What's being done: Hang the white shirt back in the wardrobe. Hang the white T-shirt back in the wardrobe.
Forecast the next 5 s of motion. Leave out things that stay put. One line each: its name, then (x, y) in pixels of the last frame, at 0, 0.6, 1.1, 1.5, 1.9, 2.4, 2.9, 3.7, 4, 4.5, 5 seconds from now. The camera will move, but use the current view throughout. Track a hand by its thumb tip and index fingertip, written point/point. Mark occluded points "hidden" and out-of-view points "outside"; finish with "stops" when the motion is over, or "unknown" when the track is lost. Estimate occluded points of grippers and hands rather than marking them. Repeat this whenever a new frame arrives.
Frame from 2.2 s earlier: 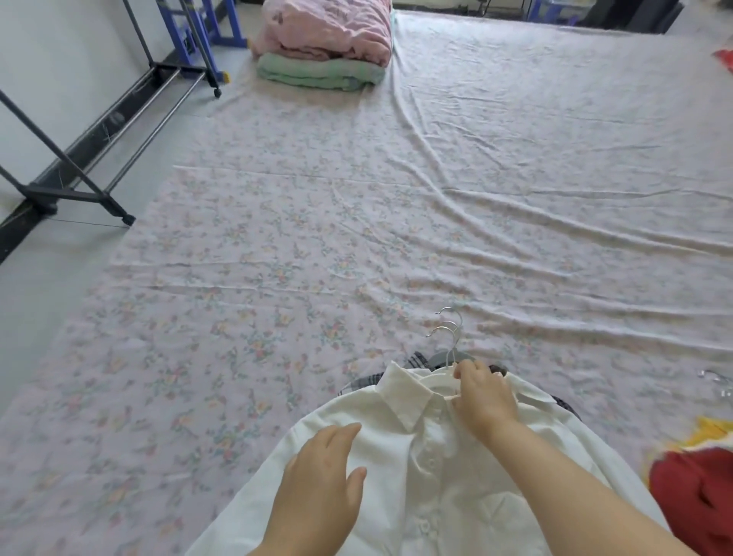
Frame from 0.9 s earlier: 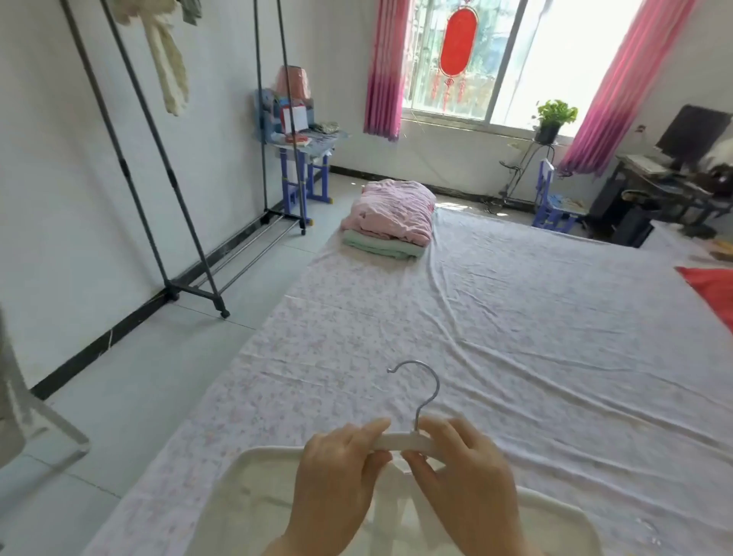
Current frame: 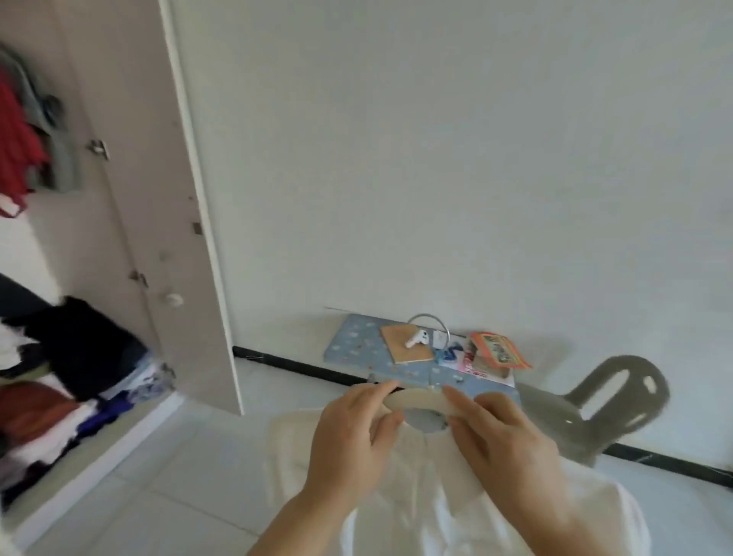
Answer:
plain white shirt on a hanger: (418, 510) (198, 324) (136, 262) (67, 226) (22, 195) outside outside outside outside outside hidden
left hand: (400, 413)/(401, 382) (157, 269)/(159, 256) (90, 218)/(84, 206) (23, 186)/(13, 174) outside outside outside outside outside outside outside
right hand: (452, 420)/(442, 391) (200, 262)/(190, 246) (129, 213)/(117, 204) (65, 186)/(50, 174) (14, 159)/outside outside outside outside outside outside outside

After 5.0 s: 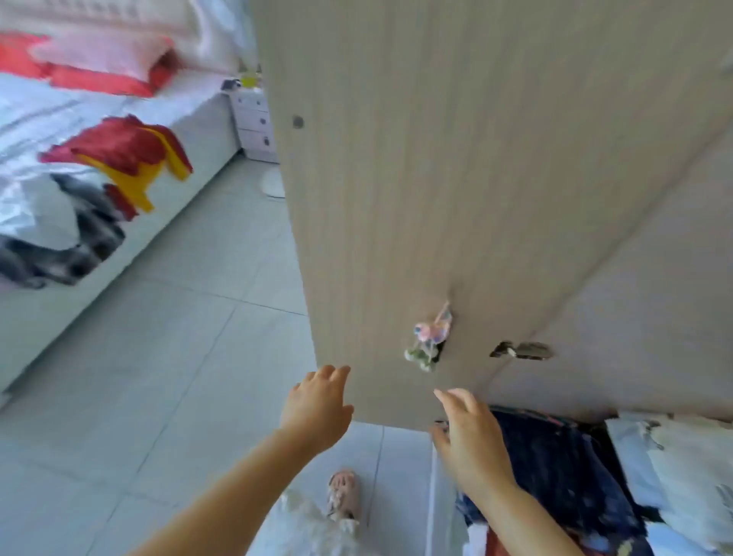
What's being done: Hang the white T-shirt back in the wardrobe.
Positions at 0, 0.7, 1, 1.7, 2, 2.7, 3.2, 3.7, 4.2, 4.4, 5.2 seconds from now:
white shirt with black lettering on a hanger: (34, 212) (34, 212) (34, 212) (34, 212) (34, 212) (34, 212) (24, 228) (10, 218) outside outside outside
left hand: (354, 396)/(348, 355) outside outside outside outside outside outside outside outside outside outside
right hand: (429, 429)/(433, 390) (73, 320)/(67, 296) (28, 270)/(24, 250) outside outside outside outside outside outside outside outside

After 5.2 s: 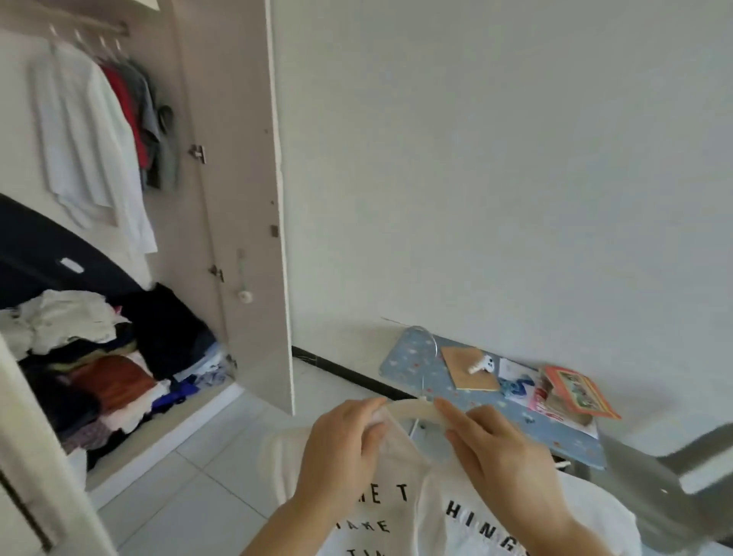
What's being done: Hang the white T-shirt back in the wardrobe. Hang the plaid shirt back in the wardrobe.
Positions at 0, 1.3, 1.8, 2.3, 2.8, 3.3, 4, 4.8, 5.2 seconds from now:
white shirt with black lettering on a hanger: (424, 516) (161, 250) (94, 174) (51, 111) (50, 102) (60, 121) (60, 121) hidden hidden
left hand: (385, 417)/(390, 386) (116, 203)/(110, 193) (48, 139)/(38, 125) outside outside outside (23, 301)/outside (191, 375)/(192, 394) (270, 421)/(285, 443)
right hand: (450, 435)/(438, 401) (152, 203)/(141, 193) (86, 127)/(66, 111) (52, 49)/(40, 41) (49, 44)/(38, 37) (48, 101)/(39, 84) (45, 292)/(26, 289) (156, 371)/(147, 385) (219, 428)/(216, 452)

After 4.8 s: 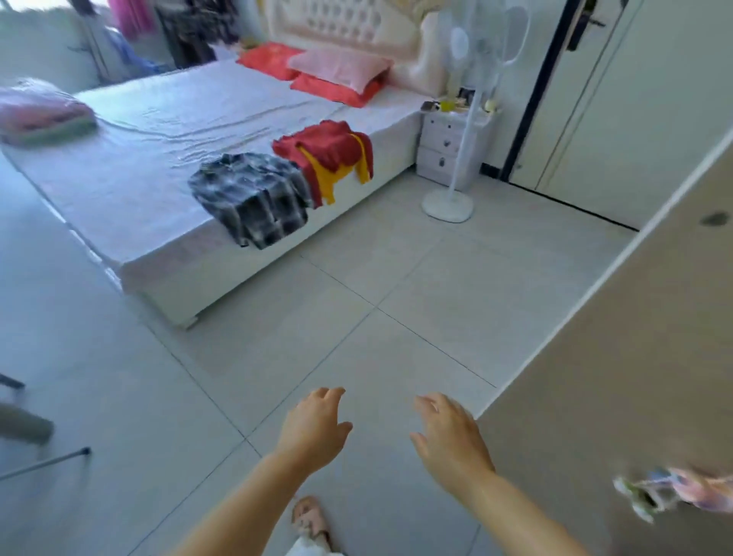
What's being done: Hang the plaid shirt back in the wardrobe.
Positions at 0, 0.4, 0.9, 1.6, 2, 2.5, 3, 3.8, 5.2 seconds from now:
black and white plaid shirt on a hanger: (252, 197) (252, 197) (252, 197) (252, 197) (252, 197) (252, 197) (243, 193) (209, 128) (218, 240)
left hand: (353, 413)/(344, 378) (246, 304)/(238, 284) (231, 217)/(223, 209) (193, 139)/(188, 136) (185, 121)/(178, 120) (194, 128)/(186, 130) (201, 157)/(194, 159) (182, 106)/(175, 100) (218, 161)/(200, 154)
right hand: (411, 425)/(409, 396) (298, 299)/(298, 277) (268, 203)/(267, 190) (223, 139)/(222, 132) (212, 116)/(212, 112) (215, 131)/(214, 130) (215, 160)/(216, 160) (190, 103)/(186, 96) (172, 174)/(156, 139)

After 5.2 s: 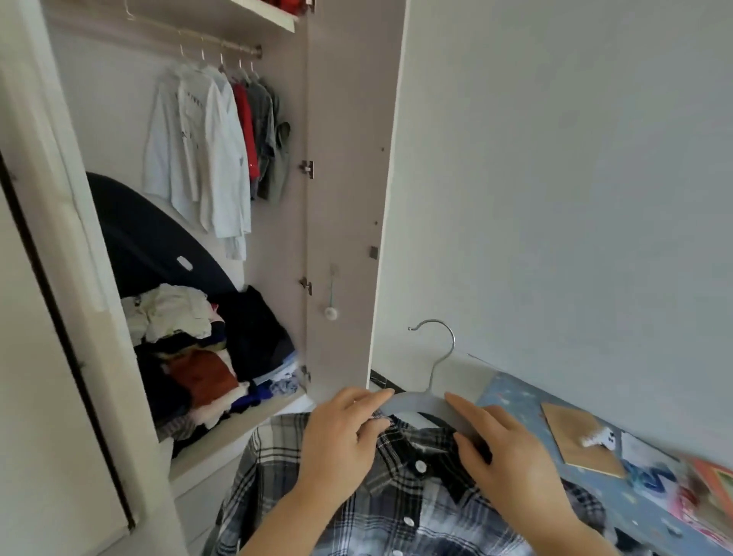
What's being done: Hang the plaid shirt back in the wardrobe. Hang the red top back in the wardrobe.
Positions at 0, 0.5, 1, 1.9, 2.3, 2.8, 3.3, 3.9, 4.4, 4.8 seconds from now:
black and white plaid shirt on a hanger: (412, 510) (330, 338) (267, 262) (171, 130) (169, 118) (176, 123) (179, 141) (179, 141) hidden hidden
left hand: (387, 426)/(393, 394) (309, 273)/(308, 255) (247, 212)/(239, 199) (139, 90)/(128, 72) (133, 79)/(124, 59) (133, 93)/(125, 74) (132, 152)/(119, 136) (144, 314)/(127, 316) (214, 377)/(198, 396) (292, 434)/(293, 464)
right hand: (451, 454)/(442, 400) (349, 268)/(339, 252) (283, 229)/(269, 206) (187, 70)/(179, 63) (185, 56)/(176, 52) (173, 64)/(169, 50) (170, 140)/(164, 122) (156, 296)/(141, 292) (206, 361)/(184, 370) (247, 426)/(235, 450)

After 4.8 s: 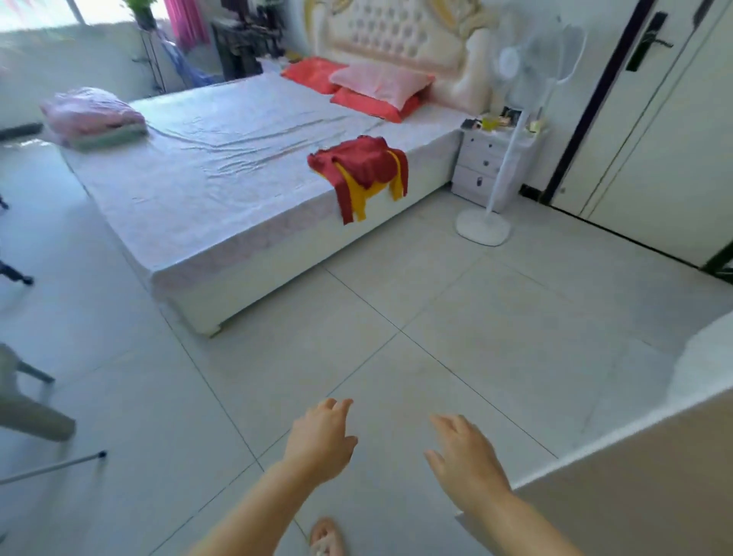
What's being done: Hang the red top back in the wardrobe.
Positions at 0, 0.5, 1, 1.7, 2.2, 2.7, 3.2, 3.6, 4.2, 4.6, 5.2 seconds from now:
dark red long-sleeved top on a hanger: (362, 161) (362, 161) (362, 161) (362, 161) (362, 161) (362, 161) (362, 161) (351, 170) (346, 122) (338, 99) (330, 103)
left hand: (357, 427)/(351, 388) (316, 280)/(311, 262) (338, 188)/(331, 178) (336, 126)/(333, 122) (342, 106)/(335, 105) (328, 110)/(322, 109) (321, 134)/(314, 134) (322, 145)/(315, 145) (328, 102)/(322, 98) (324, 85)/(317, 79) (324, 78)/(318, 66)
right hand: (424, 441)/(425, 405) (364, 282)/(367, 265) (378, 185)/(379, 176) (361, 122)/(362, 117) (360, 104)/(358, 102) (344, 109)/(343, 109) (333, 137)/(330, 137) (335, 144)/(334, 146) (337, 103)/(329, 93) (335, 89)/(326, 76) (316, 76)/(308, 59)

